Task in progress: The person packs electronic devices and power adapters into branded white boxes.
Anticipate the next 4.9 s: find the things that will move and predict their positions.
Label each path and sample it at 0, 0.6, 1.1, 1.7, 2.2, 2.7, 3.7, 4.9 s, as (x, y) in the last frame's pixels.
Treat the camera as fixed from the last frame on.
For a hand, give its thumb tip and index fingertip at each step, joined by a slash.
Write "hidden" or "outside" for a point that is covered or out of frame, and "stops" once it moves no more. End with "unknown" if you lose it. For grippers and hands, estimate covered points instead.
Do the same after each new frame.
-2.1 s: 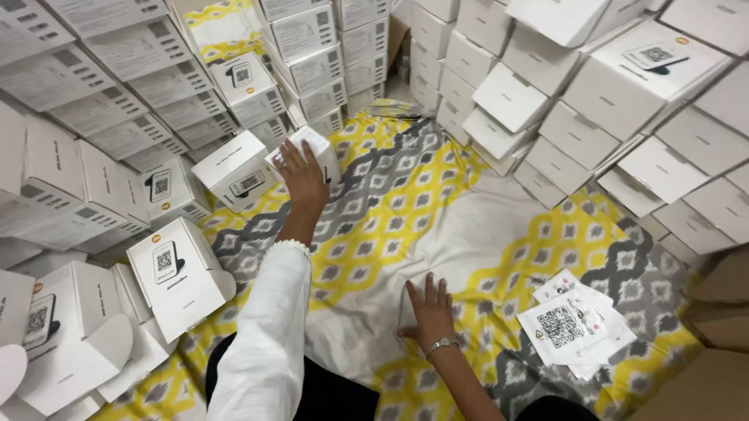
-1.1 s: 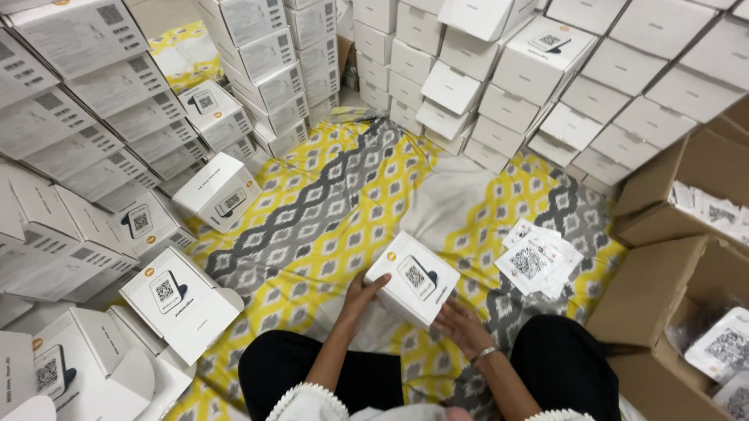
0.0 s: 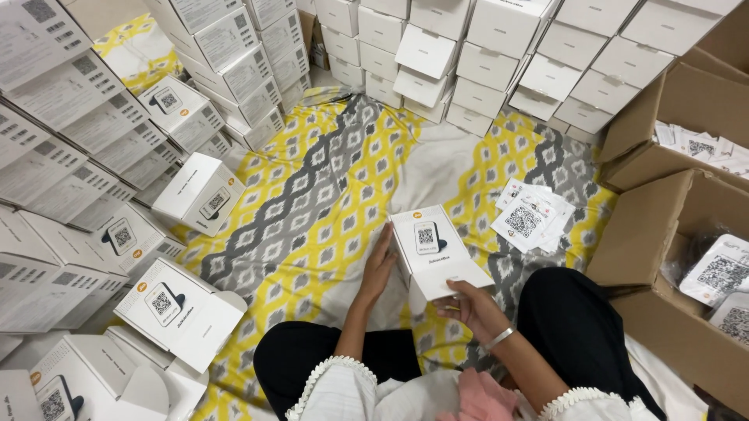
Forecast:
white branded product box: (431, 255) (426, 238) (425, 255) (427, 269) (441, 271) (436, 265) (420, 247) (416, 243)
plastic-wrapped QR speaker device: (717, 270) (717, 270) (717, 270) (717, 270) (717, 270) (717, 270) (717, 270) (684, 267)
left hand: (396, 255)/(389, 224) (413, 270)/(410, 233) (405, 254)/(401, 243) (402, 248)/(402, 241) (410, 246)/(380, 210) (390, 235)/(388, 227) (404, 258)/(405, 252) (686, 258)/(696, 232)
right hand: (451, 281)/(442, 285) (429, 279)/(439, 253) (422, 277)/(426, 253) (425, 313)/(420, 303) (426, 327)/(417, 303) (443, 277)/(445, 260) (416, 285)/(421, 287) outside

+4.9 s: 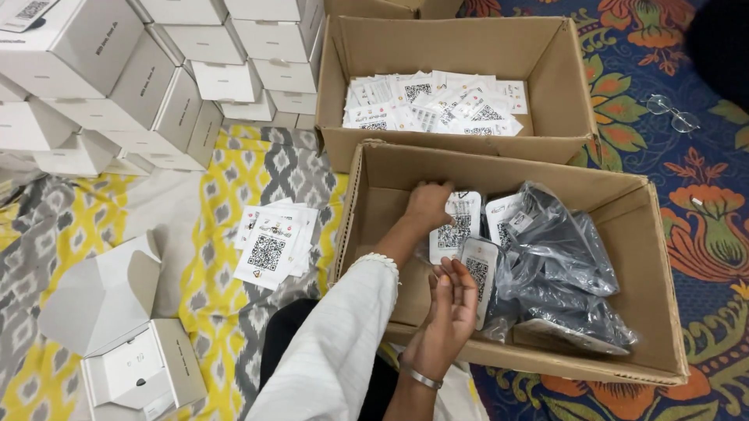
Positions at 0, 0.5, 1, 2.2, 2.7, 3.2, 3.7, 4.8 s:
plastic-wrapped QR speaker device: (455, 227) (433, 255) (201, 331) (127, 378) (113, 404) (134, 411) (102, 405) (138, 400)
left hand: (449, 221)/(449, 190) (424, 260)/(412, 233) (109, 342)/(133, 286) outside/(82, 418) outside outside outside/(79, 408) (192, 375)/(151, 357)
right hand: (446, 278)/(454, 261) (442, 286)/(456, 273) (259, 333)/(268, 301) (182, 386)/(183, 379) (153, 407)/(156, 392) outside/(169, 409) (170, 420)/(180, 384) outside/(164, 400)

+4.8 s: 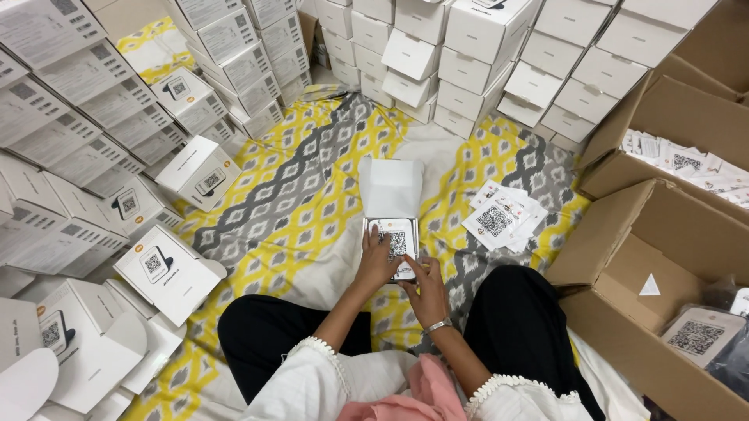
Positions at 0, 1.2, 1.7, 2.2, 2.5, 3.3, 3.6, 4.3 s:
plastic-wrapped QR speaker device: (393, 246) (385, 248) (386, 259) (386, 259) (386, 259) hidden hidden hidden
white QR code card: (493, 220) (493, 220) (494, 220) (438, 217) (391, 245) (387, 252) (387, 251) (390, 259)
left hand: (400, 259)/(384, 231) (424, 239)/(419, 219) (471, 239)/(459, 213) (406, 230)/(402, 229) (367, 253)/(364, 254) (346, 190)/(366, 196) (355, 205)/(369, 203) (340, 206)/(358, 206)
right hand: (402, 283)/(406, 256) (431, 240)/(436, 224) (491, 235)/(496, 230) (428, 235)/(445, 211) (393, 260)/(397, 234) (384, 270)/(385, 246) (387, 268)/(387, 243) (458, 230)/(447, 223)

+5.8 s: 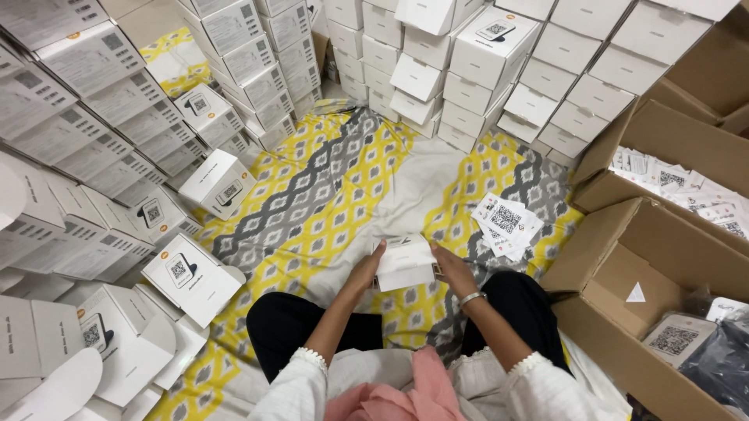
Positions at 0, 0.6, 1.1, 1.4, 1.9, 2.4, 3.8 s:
white branded product box: (406, 261) (412, 254) (411, 250) (412, 250) (411, 251) (411, 255) (451, 187)
left hand: (382, 243)/(386, 261) (389, 230)/(387, 234) (386, 226)/(384, 232) (387, 234)/(384, 235) (382, 226)/(384, 230) (381, 235)/(390, 232) (440, 210)/(425, 160)
right hand: (435, 246)/(434, 247) (403, 269)/(405, 243) (395, 260)/(400, 239) (417, 249)/(419, 233) (451, 246)/(447, 235) (463, 237)/(451, 235) (456, 209)/(482, 167)

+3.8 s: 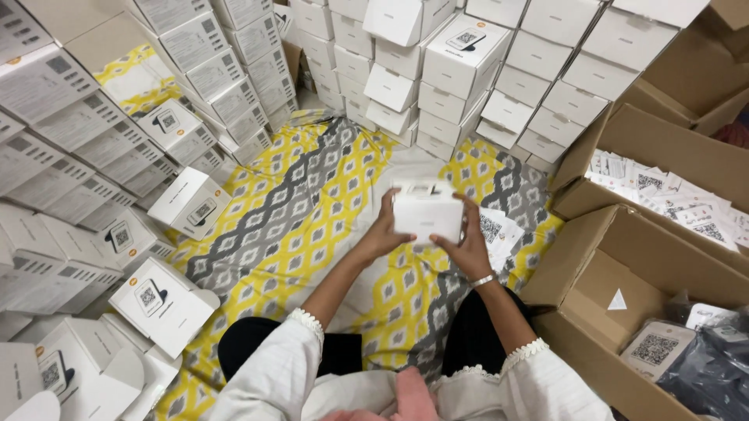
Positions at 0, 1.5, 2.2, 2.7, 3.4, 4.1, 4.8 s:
white branded product box: (427, 213) (471, 46) stops
white branded product box: (190, 203) (190, 203) (214, 217) (393, 269) (387, 280) (384, 272) (384, 264)
left hand: (415, 239)/(398, 188) (248, 207)/(216, 181) (234, 229)/(192, 213) (383, 278)/(376, 272) (352, 288)/(357, 285) (398, 317)/(395, 295) (408, 294)/(389, 288)
right hand: (430, 239)/(455, 196) (311, 274)/(294, 235) (311, 280)/(289, 246) (413, 283)/(411, 287) (412, 304)/(410, 312) (410, 291)/(401, 298) (402, 196)/(388, 191)

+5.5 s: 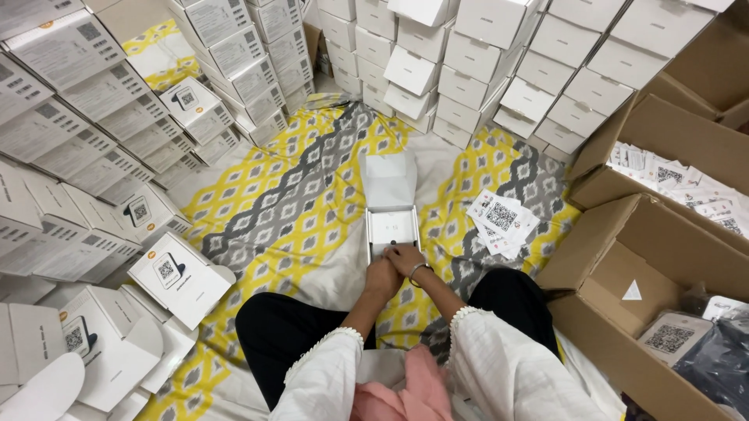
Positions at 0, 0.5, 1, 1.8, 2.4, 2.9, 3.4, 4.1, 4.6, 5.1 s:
plastic-wrapped QR speaker device: (669, 338) (669, 338) (669, 338) (693, 284) (422, 236) (385, 226) (385, 226) (398, 223) stops
white QR code card: (500, 216) (500, 216) (500, 216) (500, 216) (500, 216) (500, 216) (500, 216) (500, 216) (472, 222) (465, 218)
left hand: (401, 271)/(395, 268) (406, 270)/(394, 251) (605, 230)/(613, 224) (639, 287)/(623, 252) (406, 249)/(400, 242) (378, 247)/(382, 243) (375, 256)/(370, 228) (407, 233)/(407, 219) (465, 237)/(450, 232) (456, 228)/(445, 234)
right hand: (384, 250)/(392, 252) (393, 247)/(393, 245) (641, 237)/(641, 230) (715, 299)/(717, 291) (433, 241)/(431, 231) (399, 256)/(405, 226) (414, 241)/(403, 228) (431, 243)/(426, 227) (465, 254)/(482, 231) (452, 258)/(470, 233)

